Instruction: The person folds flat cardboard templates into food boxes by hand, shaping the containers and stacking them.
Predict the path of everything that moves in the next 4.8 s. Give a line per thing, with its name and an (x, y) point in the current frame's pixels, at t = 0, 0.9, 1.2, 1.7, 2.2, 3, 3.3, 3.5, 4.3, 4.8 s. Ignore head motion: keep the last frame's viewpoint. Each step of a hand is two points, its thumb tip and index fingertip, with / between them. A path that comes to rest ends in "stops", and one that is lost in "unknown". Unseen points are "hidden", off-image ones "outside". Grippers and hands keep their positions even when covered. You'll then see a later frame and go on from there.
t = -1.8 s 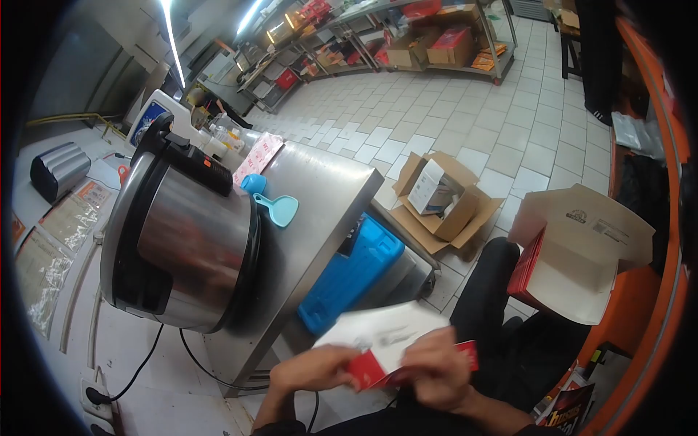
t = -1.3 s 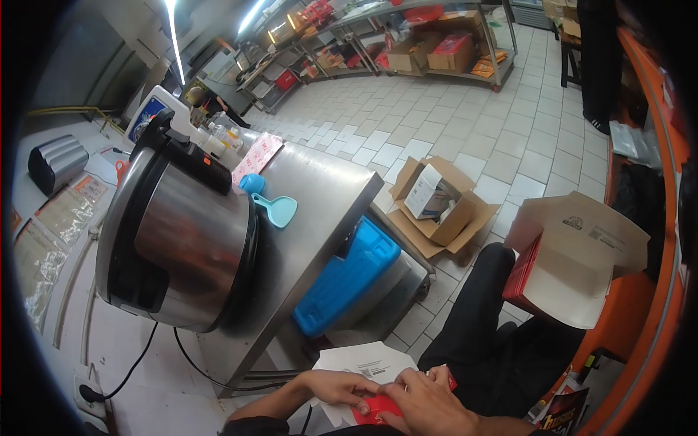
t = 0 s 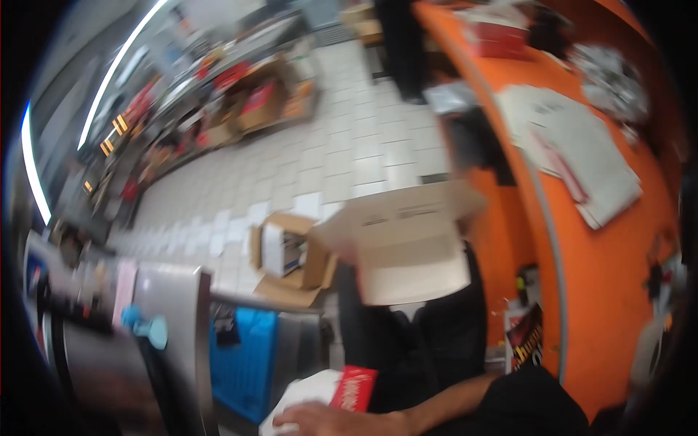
red and white cardboard food box: (329, 395) (297, 357) (295, 333) (289, 317) (429, 233) (414, 250) (405, 252) (405, 249) (393, 257) (402, 240)
stack of nested red food boxes: (406, 245) (406, 245) (406, 245) (406, 245) (406, 245) (406, 245) (365, 276) (366, 276) (370, 280) (364, 281)
left hand: outside/(307, 426) (288, 376)/(296, 353) (275, 354)/(279, 336) (325, 355)/(316, 340) (356, 274)/(367, 260) (333, 264)/(322, 244) (338, 245)/(337, 241) (334, 242)/(337, 238) (339, 242)/(339, 234) (340, 248)/(342, 237)
right hand: outside (338, 385)/(337, 371) (336, 373)/(321, 354) (347, 361)/(343, 347) (494, 258)/(496, 237) (469, 277)/(472, 257) (454, 224)/(457, 219) (452, 219)/(455, 217) (351, 258)/(364, 250) (356, 256)/(367, 252)

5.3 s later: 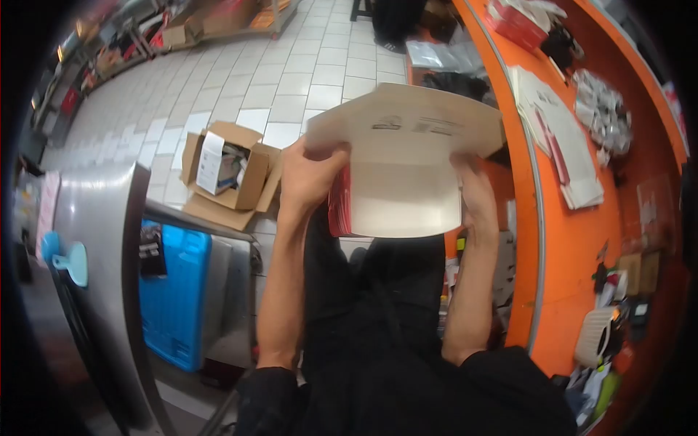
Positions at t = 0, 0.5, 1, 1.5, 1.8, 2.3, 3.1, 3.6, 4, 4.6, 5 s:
red and white cardboard food box: (404, 172) (377, 166) (370, 154) (367, 155) (374, 157) (394, 159) (401, 154) stops
red and white cardboard food box: (565, 147) (565, 147) (565, 147) (582, 165) (579, 160) (616, 131) (222, 223) (249, 238) (245, 225) (296, 258) (288, 326)
stack of nested red food boxes: (342, 202) (386, 193) (372, 181) (363, 181) (369, 183) (389, 185) (377, 186) stops
left hand: (349, 149)/(345, 140) (348, 186)/(327, 158) (366, 231)/(363, 230) (357, 226)/(359, 226) (366, 230)/(367, 228) (374, 243)/(381, 232) (228, 214)/(244, 201) (221, 263)/(232, 214) (258, 254)/(285, 238) (312, 306)/(301, 273) (332, 384)/(322, 364)
right hand: (459, 153)/(451, 150) (461, 204)/(454, 187) (455, 210)/(451, 188) (560, 136)/(564, 136) (566, 139)/(566, 142) (614, 155)/(618, 154) (387, 305)/(410, 200) (318, 307)/(294, 290) (333, 322)/(310, 250) (348, 293)/(324, 239) (310, 348)/(291, 337)

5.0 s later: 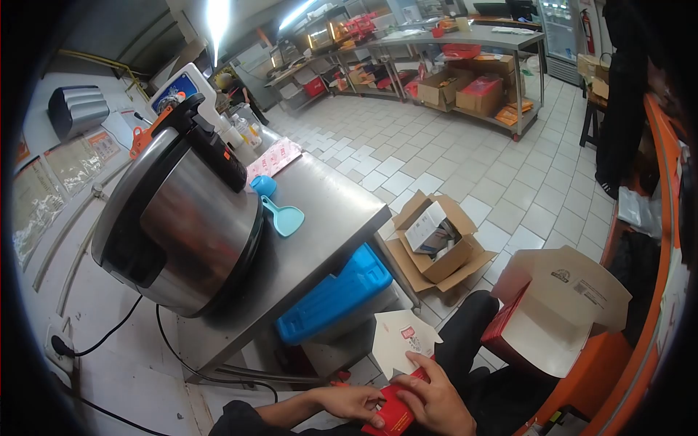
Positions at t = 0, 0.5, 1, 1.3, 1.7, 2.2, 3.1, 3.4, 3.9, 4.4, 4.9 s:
red and white cardboard food box: (401, 373) (385, 384) (398, 362) (385, 365) (451, 342) (446, 373) (435, 396) (403, 405) (422, 362) (419, 352) (472, 300)
left hand: (383, 425)/(390, 412) (382, 426)/(401, 408) (344, 381)/(361, 361) (359, 373)/(375, 358) (362, 352)/(357, 329) (397, 393)/(420, 360) (373, 428)/(391, 412) (379, 401)/(392, 383) (402, 350)/(422, 330) (396, 323)/(412, 307) (439, 357)/(455, 350)
right hand: (405, 392)/(403, 377) (401, 406)/(390, 396) (476, 405)/(550, 323) (486, 408)/(544, 311) (471, 396)/(461, 394) (452, 391)/(451, 387) (412, 425)/(411, 413) (418, 431)/(430, 405) (441, 397)/(451, 385) (426, 396)/(438, 374) (455, 386)/(503, 364)

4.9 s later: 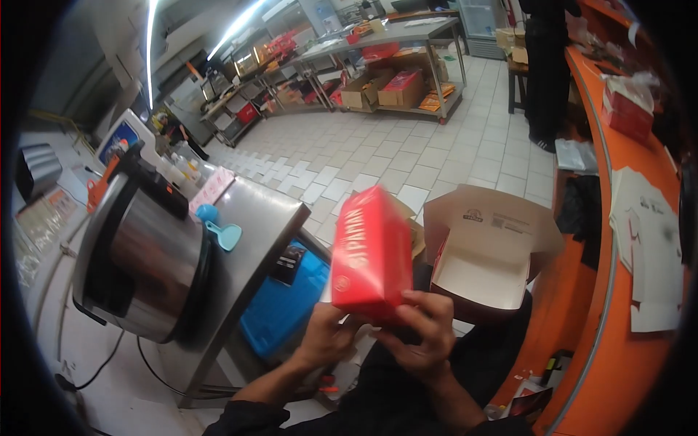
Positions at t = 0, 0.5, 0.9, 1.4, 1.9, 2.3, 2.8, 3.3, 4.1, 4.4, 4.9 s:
red and white cardboard food box: (372, 257) (491, 245) (508, 235) (480, 258) (483, 248) (489, 245) (491, 255) (479, 261) (479, 261) (488, 261) (491, 265)
stack of nested red food boxes: (478, 279) (478, 279) (478, 279) (478, 279) (478, 279) (478, 279) (448, 279) (435, 283) (440, 287) (437, 284) (478, 282)
left hand: (362, 315)/(374, 305) (415, 275)/(434, 276) (449, 250)/(456, 227) (432, 255)/(430, 226) (435, 258)/(439, 231) (420, 230)/(413, 211) (438, 226)/(445, 222) (432, 233)/(437, 229) (440, 238)/(440, 233) (437, 238)/(440, 235) (448, 243)/(447, 236)
right hand: (380, 336)/(411, 304) (542, 319)/(561, 288) (546, 291)/(563, 268) (526, 296)/(532, 281) (533, 249)/(535, 245) (539, 241)/(536, 251) (539, 250)/(541, 249) (528, 264)/(537, 264) (438, 253)/(450, 257) (439, 246)/(451, 253) (542, 270)/(540, 262)

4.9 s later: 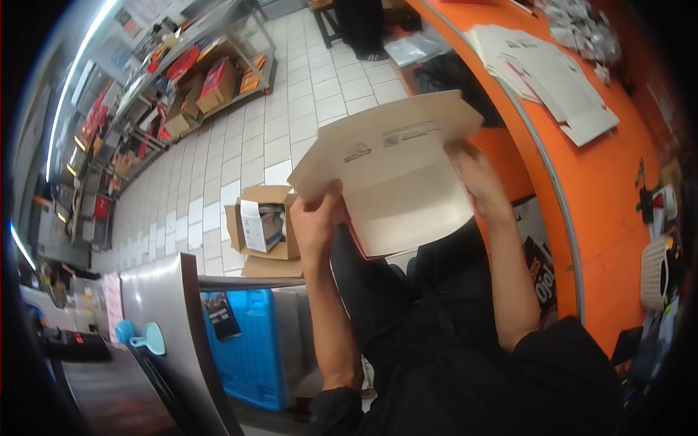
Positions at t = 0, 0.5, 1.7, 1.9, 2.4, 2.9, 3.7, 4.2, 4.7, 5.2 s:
red and white cardboard food box: (398, 177) (376, 171) (374, 183) (376, 185) (393, 178) (394, 185) (395, 221) (416, 213) (405, 212) (405, 212)
stack of nested red food boxes: (395, 202) (400, 216) (392, 209) (393, 208) (400, 209) (402, 211) (396, 240) (349, 245) (362, 228) (362, 228)
left hand: (341, 186)/(334, 180) (336, 189)/(323, 179) (371, 254)/(374, 254) (374, 258)/(373, 259) (373, 258)/(373, 265) (376, 267)/(376, 271) (427, 262)/(433, 254) (361, 300)/(367, 290) (359, 341)/(360, 326) (163, 236)/(159, 234)
right hand: (452, 148)/(443, 144) (449, 156)/(444, 153) (465, 208)/(455, 182) (468, 209)/(456, 183) (450, 232)/(449, 222) (447, 228)/(448, 230) (487, 185)/(487, 169) (540, 108)/(534, 108) (500, 102)/(503, 101) (490, 109)/(485, 107)

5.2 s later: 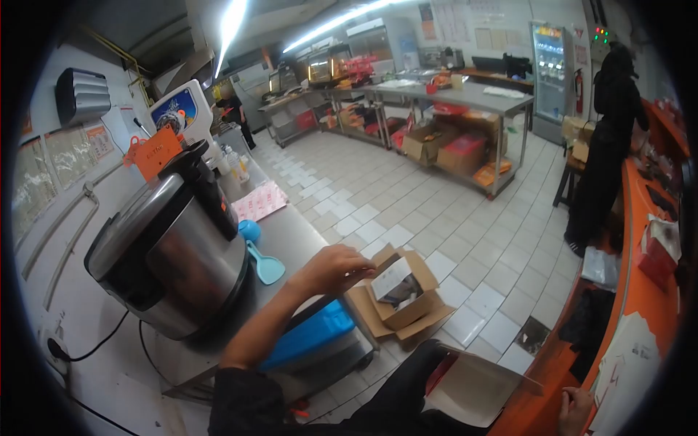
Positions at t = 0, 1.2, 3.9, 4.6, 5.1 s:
left hand: (371, 272)/(369, 268) (412, 291)/(419, 286) (415, 286)/(421, 278) stops
right hand: (569, 392)/(569, 387) (545, 392)/(551, 384) (549, 393)/(548, 383) (553, 374)/(554, 365) (553, 376)/(552, 377)

